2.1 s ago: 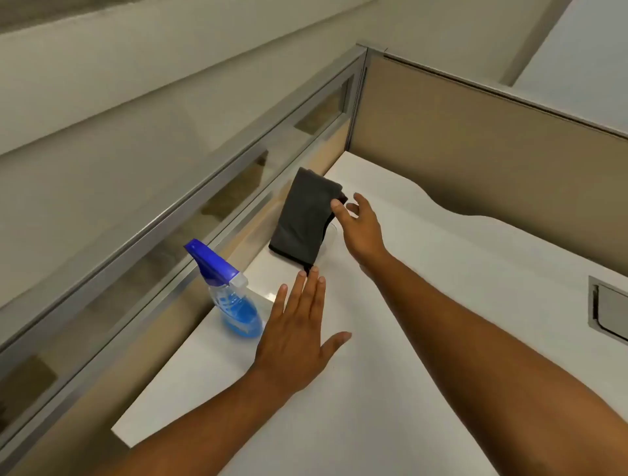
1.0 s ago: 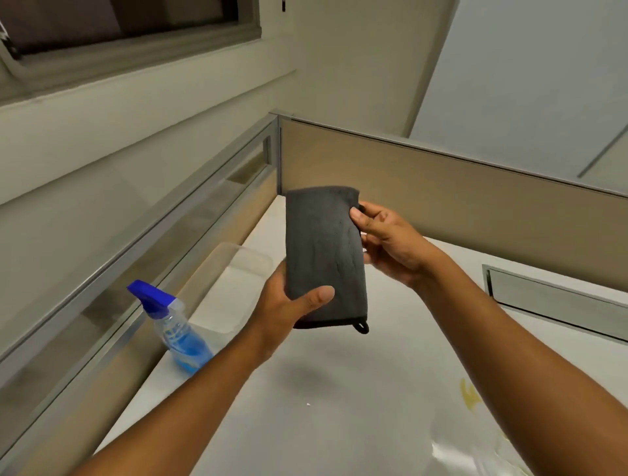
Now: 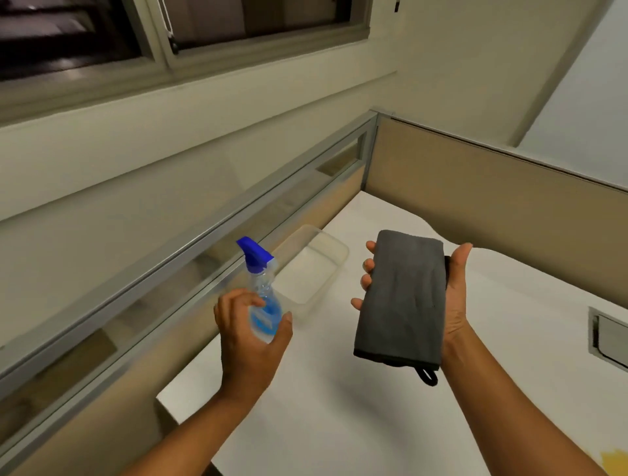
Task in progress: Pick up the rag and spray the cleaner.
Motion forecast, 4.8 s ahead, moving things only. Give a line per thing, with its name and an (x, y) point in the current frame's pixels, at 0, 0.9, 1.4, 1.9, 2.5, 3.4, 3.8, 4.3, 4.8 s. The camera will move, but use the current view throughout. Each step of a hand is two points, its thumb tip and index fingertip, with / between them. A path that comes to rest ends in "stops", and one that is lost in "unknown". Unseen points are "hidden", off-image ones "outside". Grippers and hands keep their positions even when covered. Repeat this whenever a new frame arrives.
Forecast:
dark grey folded rag: (403, 299) (377, 309) (401, 308) (412, 306) (430, 307) (442, 310) (431, 306) (441, 364) (502, 441)
spray bottle of blue cleaner: (262, 292) (273, 314) (306, 337) (315, 351) (342, 375) (348, 396) (344, 396) (288, 331) (291, 339)
left hand: (288, 315)/(264, 304) (300, 299)/(305, 273) (368, 290)/(357, 300) (392, 290)/(377, 293) (433, 309)/(414, 310) (431, 347)/(418, 354) (408, 354)/(398, 356) (306, 301)/(309, 285) (298, 313)/(257, 276)
right hand: (443, 241)/(358, 254) (416, 249)/(331, 263) (434, 250)/(361, 255) (456, 249)/(389, 250) (480, 259)/(406, 248) (511, 270)/(413, 253) (494, 265)/(403, 256) (513, 323)/(423, 305) (587, 404)/(491, 382)

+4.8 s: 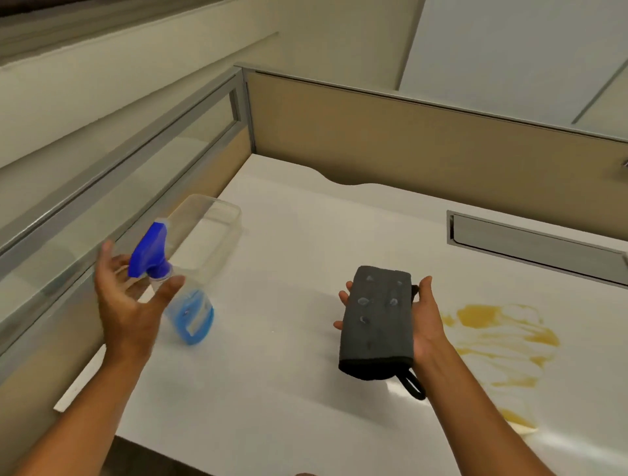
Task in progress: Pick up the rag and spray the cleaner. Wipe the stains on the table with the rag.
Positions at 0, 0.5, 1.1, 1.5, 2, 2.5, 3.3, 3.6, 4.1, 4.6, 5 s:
dark grey folded rag: (378, 322) (497, 431) (608, 455) (569, 400) (567, 386) (573, 368) (512, 360) (560, 368) (524, 398) (537, 414) (553, 360)
left hand: (174, 270)/(123, 248) (379, 315)/(366, 293) (379, 318)/(375, 279) (377, 319)/(375, 278) (376, 317)/(377, 277) (381, 321)/(384, 280) (385, 319)/(386, 279) stops
right hand: (425, 272)/(367, 282) (517, 394)/(507, 375) outside/(601, 405) (535, 375)/(567, 373) (538, 358)/(561, 343) (547, 342)/(567, 328) (486, 345)/(495, 321) (533, 344)/(547, 324) (495, 390)/(498, 352) (504, 401)/(510, 366) (524, 340)/(532, 317)

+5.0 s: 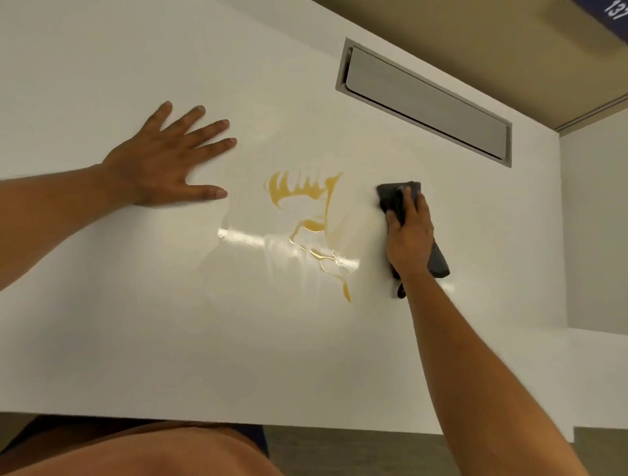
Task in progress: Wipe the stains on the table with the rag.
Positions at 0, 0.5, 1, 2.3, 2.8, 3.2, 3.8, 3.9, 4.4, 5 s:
dark grey folded rag: (410, 232) (316, 310) (322, 282) (332, 281) (368, 203) (402, 235) (382, 265) (396, 221) (345, 290) (323, 312)
right hand: (390, 212)/(404, 188) (292, 306)/(297, 265) (299, 272)/(314, 236) (315, 284)/(312, 240) (344, 191)/(353, 160) (381, 227)/(385, 198) (367, 268)/(356, 232) (373, 212)/(380, 182) (334, 292)/(319, 256) (312, 317)/(296, 277)

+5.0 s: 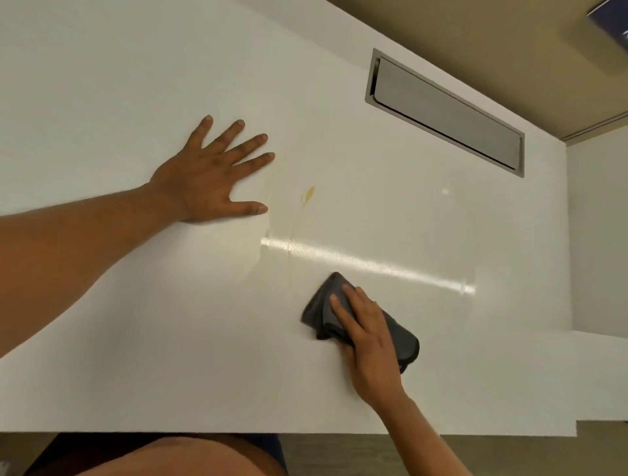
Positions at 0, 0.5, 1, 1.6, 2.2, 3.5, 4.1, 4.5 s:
dark grey folded rag: (360, 325) (358, 246) (368, 231) (351, 312) (341, 272) (300, 313) (348, 280) (444, 293)
right hand: (347, 327)/(336, 292) (334, 241)/(339, 207) (346, 227)/(350, 195) (337, 309)/(337, 272) (330, 260)/(334, 227) (292, 306)/(294, 263) (347, 274)/(352, 235) (448, 286)/(458, 258)

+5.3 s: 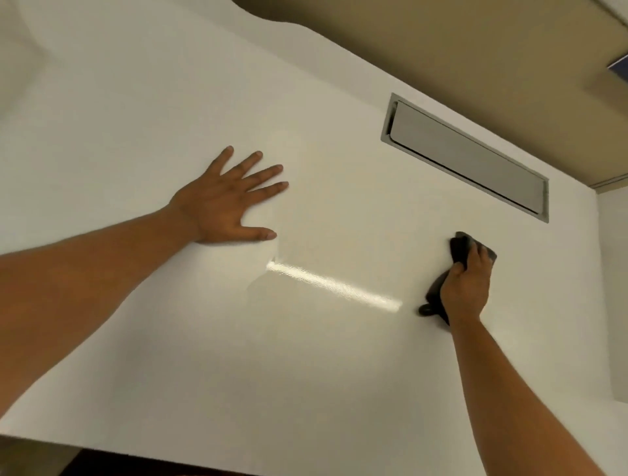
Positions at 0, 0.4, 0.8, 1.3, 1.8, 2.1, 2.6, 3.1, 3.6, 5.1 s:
dark grey folded rag: (459, 278) (360, 312) (441, 245) (385, 310) (349, 280) (428, 293) (344, 284) (334, 338) (386, 359) (377, 235)
right hand: (460, 269)/(470, 244) (348, 306)/(341, 272) (436, 236)/(442, 208) (380, 302)/(371, 268) (339, 271)/(333, 235) (424, 285)/(422, 253) (332, 274)/(330, 239) (330, 326)/(336, 287) (384, 346)/(397, 310) (371, 228)/(373, 195)

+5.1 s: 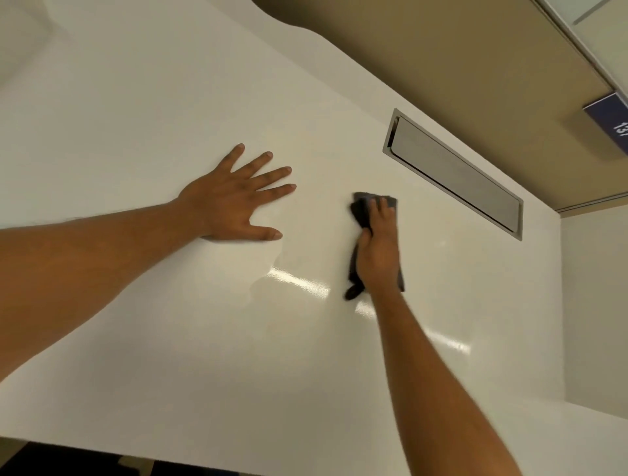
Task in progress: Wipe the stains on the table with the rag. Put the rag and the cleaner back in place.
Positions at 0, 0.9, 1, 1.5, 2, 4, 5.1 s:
dark grey folded rag: (376, 242) (353, 269) (350, 281) (349, 277) (351, 255) outside outside
left hand: (281, 231)/(295, 179) (281, 233)/(295, 180) (281, 233)/(295, 181) (279, 232)/(290, 183) (275, 241)/(277, 219) outside outside
right hand: (370, 235)/(374, 204) (340, 260)/(345, 227) (336, 269)/(340, 237) (348, 264)/(348, 261) (349, 234)/(358, 227) outside outside

